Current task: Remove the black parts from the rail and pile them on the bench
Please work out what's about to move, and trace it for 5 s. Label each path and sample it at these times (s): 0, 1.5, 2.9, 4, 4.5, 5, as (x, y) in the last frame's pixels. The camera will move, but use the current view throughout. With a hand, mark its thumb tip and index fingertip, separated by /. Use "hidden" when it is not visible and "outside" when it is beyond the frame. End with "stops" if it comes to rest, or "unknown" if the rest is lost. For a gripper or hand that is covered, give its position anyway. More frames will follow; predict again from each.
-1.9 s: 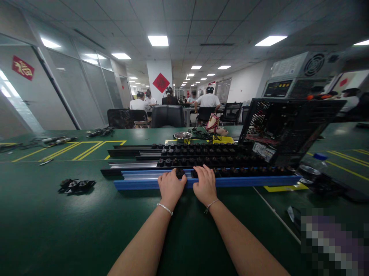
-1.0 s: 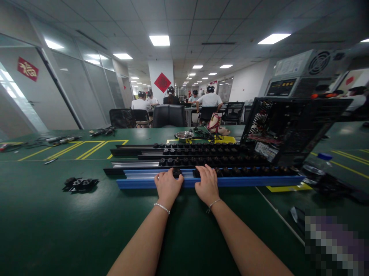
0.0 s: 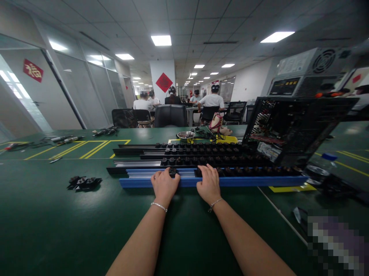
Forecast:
black plastic clip: (173, 172) (163, 171) (157, 172) (151, 172) (150, 172) (142, 172)
left hand: (176, 174)/(170, 169) (167, 173)/(162, 169) (161, 172)/(152, 170) (156, 172)/(148, 171) (155, 172)/(147, 171) (147, 172)/(140, 171)
right hand: (203, 181)/(198, 167) (203, 181)/(198, 167) (203, 181)/(198, 167) (201, 183)/(192, 177) (193, 181)/(192, 178) (193, 181)/(192, 178)

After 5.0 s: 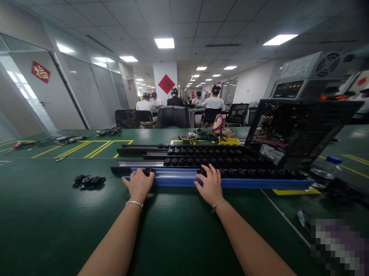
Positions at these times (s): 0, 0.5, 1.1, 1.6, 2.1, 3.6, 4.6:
black plastic clip: (146, 172) (139, 172) (133, 173) (131, 173) (127, 173) (98, 179) (103, 179)
left hand: (151, 172)/(144, 171) (143, 173)/(136, 171) (138, 173)/(130, 172) (136, 172)/(128, 172) (133, 173)/(126, 172) (102, 179)/(91, 183) (192, 181)/(190, 174)

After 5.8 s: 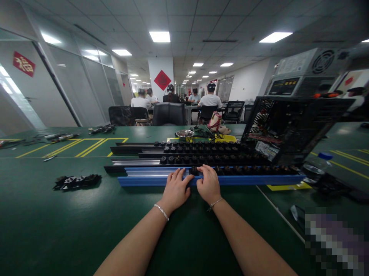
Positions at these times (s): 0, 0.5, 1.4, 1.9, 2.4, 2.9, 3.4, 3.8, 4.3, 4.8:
black plastic clip: (194, 170) (191, 170) (186, 171) (184, 171) (181, 171) (180, 171) (177, 170) (175, 170) (171, 171) (168, 170)
left hand: (188, 189)/(193, 177) (189, 189)/(195, 175) (190, 187)/(193, 173) (187, 187)/(190, 172) (184, 186)/(187, 173) (182, 186)/(185, 172) (181, 185)/(182, 171) (182, 184)/(181, 170) (180, 181)/(176, 170) (179, 178)/(173, 170)
right hand: (203, 179)/(198, 169) (200, 180)/(194, 170) (199, 182)/(190, 170) (197, 183)/(190, 171) (196, 183)/(189, 176) stops

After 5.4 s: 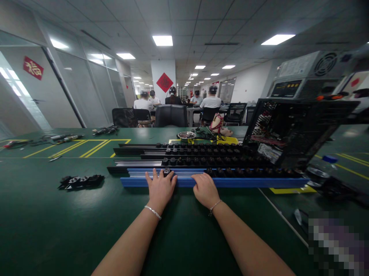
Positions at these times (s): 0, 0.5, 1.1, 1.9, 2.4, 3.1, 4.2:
black plastic clip: (167, 172) (165, 172) (162, 171) (157, 171) (153, 170) (149, 170) (141, 171)
left hand: (177, 178)/(173, 172) (174, 177)/(171, 171) (172, 177)/(169, 170) (164, 173)/(163, 170) (160, 172)/(160, 171) (155, 171)/(155, 172) (148, 171)/(147, 173)

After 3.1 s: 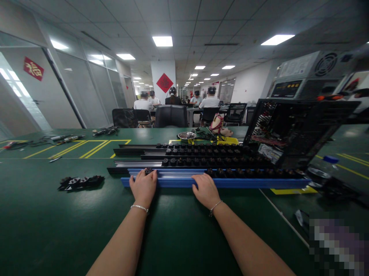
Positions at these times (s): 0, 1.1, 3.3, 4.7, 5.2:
black plastic clip: (149, 171) (141, 172) (131, 172) (121, 171) hidden
left hand: (155, 172)/(155, 173) (148, 172)/(147, 174) (137, 171)/(138, 171) (126, 169)/(128, 172) unknown

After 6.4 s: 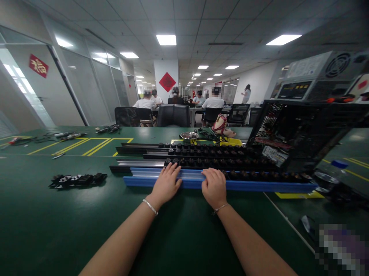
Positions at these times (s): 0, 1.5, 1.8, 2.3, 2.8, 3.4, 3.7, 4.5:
black plastic clip: hidden (209, 175) (209, 175) (204, 174) (202, 174) (201, 174) stops
left hand: (180, 179)/(180, 167) (185, 182)/(185, 174) (185, 182)/(185, 174) (185, 182)/(185, 174) (185, 186)/(186, 173) (184, 187)/(186, 176) (184, 188)/(187, 177) (187, 191)/(193, 180)
right hand: (206, 180)/(201, 173) (208, 176)/(210, 171) (208, 176)/(209, 171) (207, 177)/(206, 170) (207, 178)/(205, 171) (207, 179)/(203, 172) stops

